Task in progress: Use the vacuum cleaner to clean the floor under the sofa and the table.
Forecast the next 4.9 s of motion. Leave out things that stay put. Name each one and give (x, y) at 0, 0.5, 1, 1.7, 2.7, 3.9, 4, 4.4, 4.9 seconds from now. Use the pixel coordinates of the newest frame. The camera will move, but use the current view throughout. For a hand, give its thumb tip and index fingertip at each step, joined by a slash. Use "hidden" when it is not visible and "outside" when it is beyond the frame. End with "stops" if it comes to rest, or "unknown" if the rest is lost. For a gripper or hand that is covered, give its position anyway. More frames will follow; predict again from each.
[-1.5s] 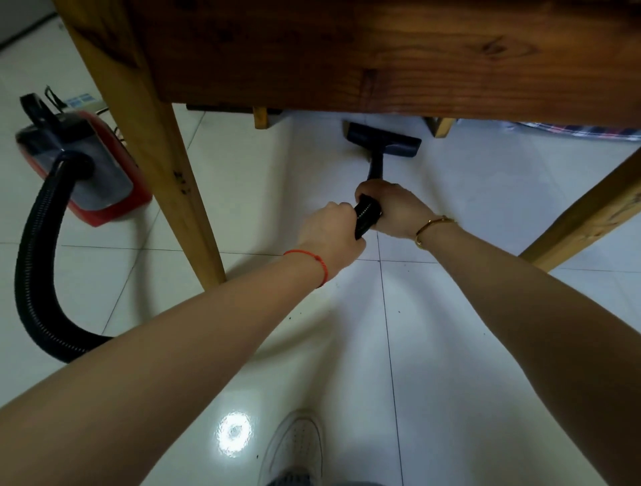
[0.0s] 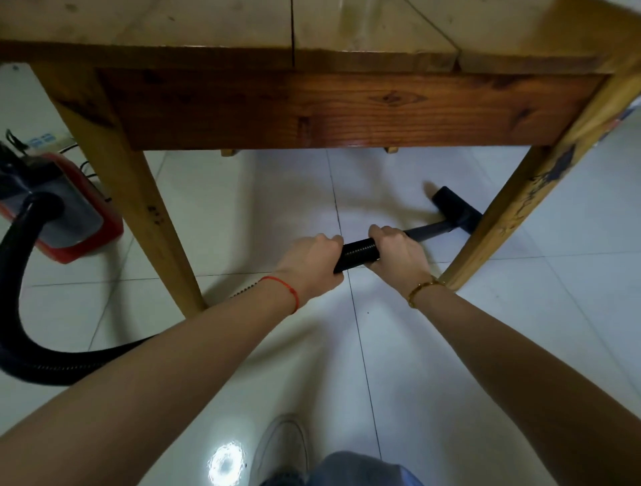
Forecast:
black vacuum hose with wand and floor nozzle: (357, 253) (325, 278) (253, 332) (340, 243) (263, 304) (283, 213) (282, 211) (253, 237) (198, 337)
left hand: (335, 261)/(334, 248) (301, 293)/(298, 279) (225, 363)/(219, 350) (323, 258)/(317, 251) (245, 334)/(237, 329) (273, 234)/(266, 227) (270, 230)/(263, 223) (244, 260)/(236, 255) (180, 381)/(168, 374)
right hand: (366, 253)/(376, 240) (333, 273)/(343, 260) (266, 325)/(273, 303) (345, 250)/(347, 238) (275, 299)/(275, 280) (285, 214)/(281, 207) (282, 211)/(279, 204) (262, 239)/(254, 229) (205, 329)/(199, 313)

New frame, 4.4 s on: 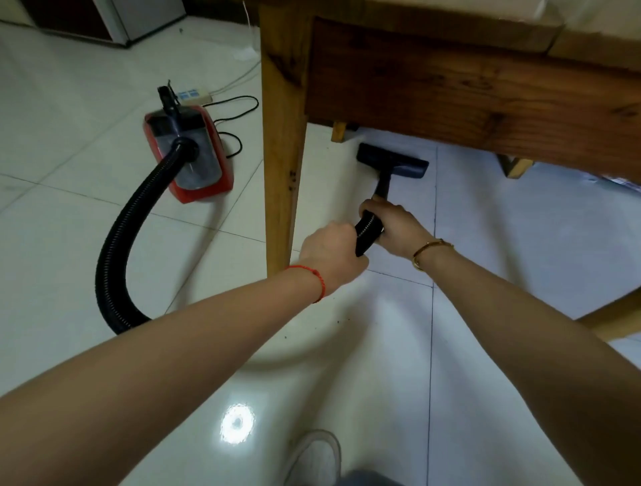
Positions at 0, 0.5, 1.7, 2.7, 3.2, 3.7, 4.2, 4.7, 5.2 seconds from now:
black vacuum hose with wand and floor nozzle: (368, 230) (305, 311) (336, 243) (276, 317) (264, 331) (379, 303) (398, 307) (301, 302) (327, 299)
left hand: (359, 251)/(352, 243) (287, 349)/(278, 337) (326, 260)/(316, 251) (249, 342)/(244, 329) (226, 349)/(229, 331) (356, 315)/(357, 297) (372, 315)/(374, 297) (262, 313)/(273, 297) (291, 307)/(297, 293)
right hand: (371, 234)/(366, 222) (306, 305)/(305, 288) (343, 244)/(334, 221) (284, 313)/(287, 296) (273, 325)/(287, 304) (388, 300)/(398, 284) (414, 306)/(418, 290) (332, 317)/(340, 295) (355, 313)/(365, 293)

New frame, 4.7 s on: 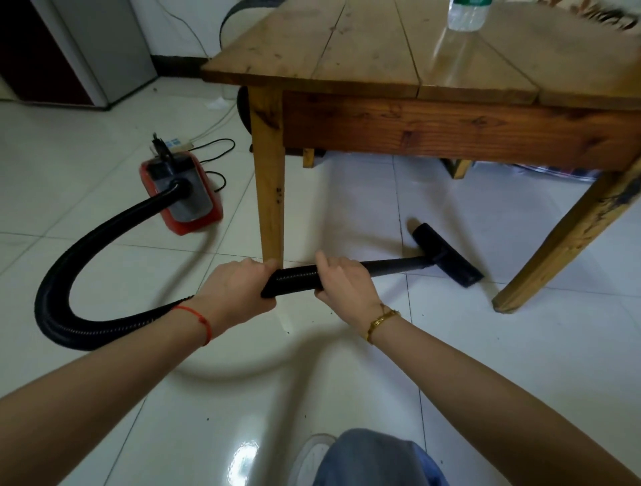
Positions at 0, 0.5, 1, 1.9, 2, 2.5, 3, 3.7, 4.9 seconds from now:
black vacuum hose with wand and floor nozzle: (297, 280) (316, 276) (405, 274) (346, 306) (345, 309) (383, 276) (393, 224) (356, 252) (346, 215)
left hand: (271, 288)/(277, 276) (291, 282)/(294, 271) (382, 278)/(382, 265) (325, 321)/(323, 310) (324, 326)/(322, 315) (368, 293)/(363, 286) (381, 236)/(377, 229) (347, 269)/(342, 263) (341, 227)/(334, 223)
right hand: (323, 291)/(326, 272) (340, 286)/(344, 269) (417, 278)/(421, 261) (367, 304)/(362, 290) (365, 307)/(360, 293) (397, 277)/(385, 264) (404, 223)/(399, 216) (368, 253)/(357, 241) (355, 217)/(341, 209)

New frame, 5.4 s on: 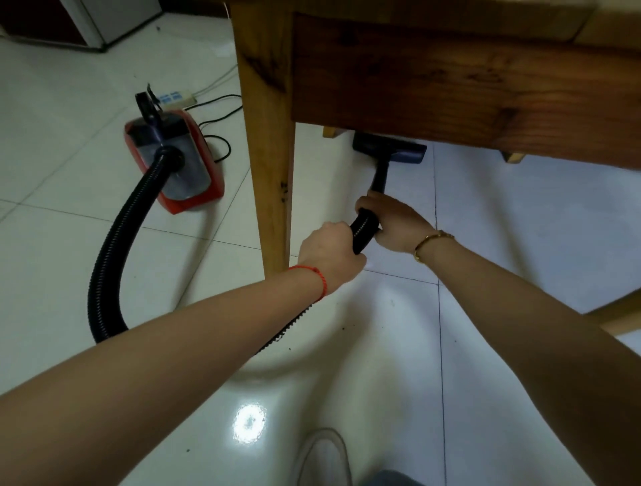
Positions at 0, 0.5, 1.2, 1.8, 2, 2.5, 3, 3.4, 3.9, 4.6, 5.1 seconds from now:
black vacuum hose with wand and floor nozzle: (364, 228) (333, 325) (339, 336) outside hidden (266, 293) (598, 241) (565, 210) (85, 277) outside (611, 332)
left hand: (358, 251)/(348, 243) (312, 362)/(306, 351) (308, 365)/(300, 343) unknown
right hand: (379, 229)/(362, 216) (352, 314)/(339, 302) (346, 336)/(345, 307) outside/(257, 432) outside/(179, 457) (303, 320)/(315, 283) (579, 288)/(570, 247) (556, 265)/(542, 221) (111, 350)/(185, 281) (30, 396)/(127, 319) (606, 392)/(584, 325)

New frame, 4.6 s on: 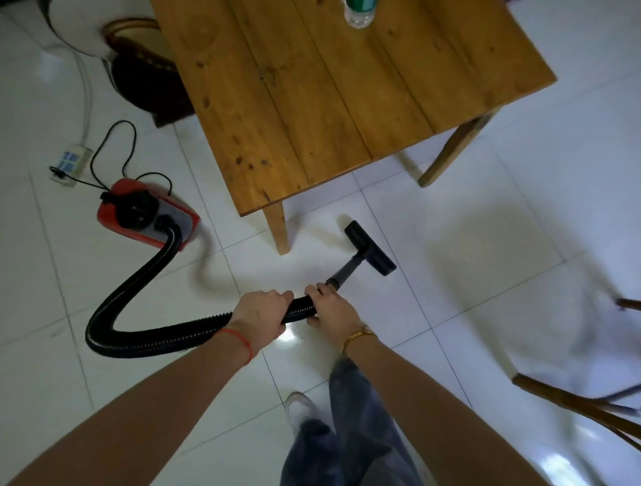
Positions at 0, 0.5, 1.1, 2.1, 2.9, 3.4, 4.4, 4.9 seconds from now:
black vacuum hose with wand and floor nozzle: (301, 309) (403, 232) (358, 256) (140, 351) (357, 235) (397, 214) (151, 322) (41, 316)
left hand: (283, 313)/(286, 296) (392, 234)/(390, 221) (346, 259)/(344, 246) (106, 363)/(115, 344) (347, 238)/(343, 227) (393, 217)/(386, 204) (120, 329)/(127, 318) (0, 331)/(7, 319)
right hand: (312, 316)/(310, 295) (409, 241)/(403, 225) (366, 263)/(361, 250) (163, 351)/(159, 338) (364, 242)/(360, 229) (403, 221)/(398, 207) (173, 326)/(170, 315) (71, 318)/(65, 308)

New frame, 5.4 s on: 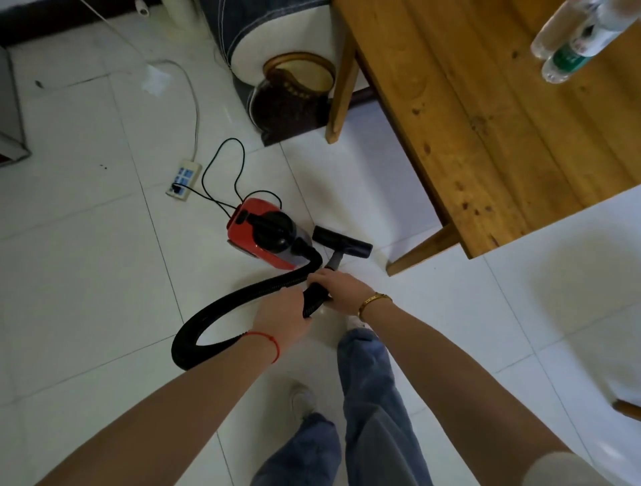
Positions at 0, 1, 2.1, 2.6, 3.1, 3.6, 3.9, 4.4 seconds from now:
black vacuum hose with wand and floor nozzle: (314, 298) (308, 161) (308, 159) (299, 216) (291, 222) (305, 157) (304, 137) (300, 165)
left hand: (308, 310)/(299, 300) (311, 167)/(304, 170) (309, 167)/(302, 168) (296, 226)/(290, 226) (286, 232)/(281, 229) (307, 159)/(298, 164) (304, 140)/(297, 142) (298, 171)/(291, 173)
right hand: (323, 298)/(310, 287) (313, 160)/(301, 159) (316, 160)/(304, 160) (308, 219)/(296, 216) (301, 223)/(287, 221) (312, 158)/(301, 159) (312, 138)/(299, 139) (308, 168)/(297, 167)

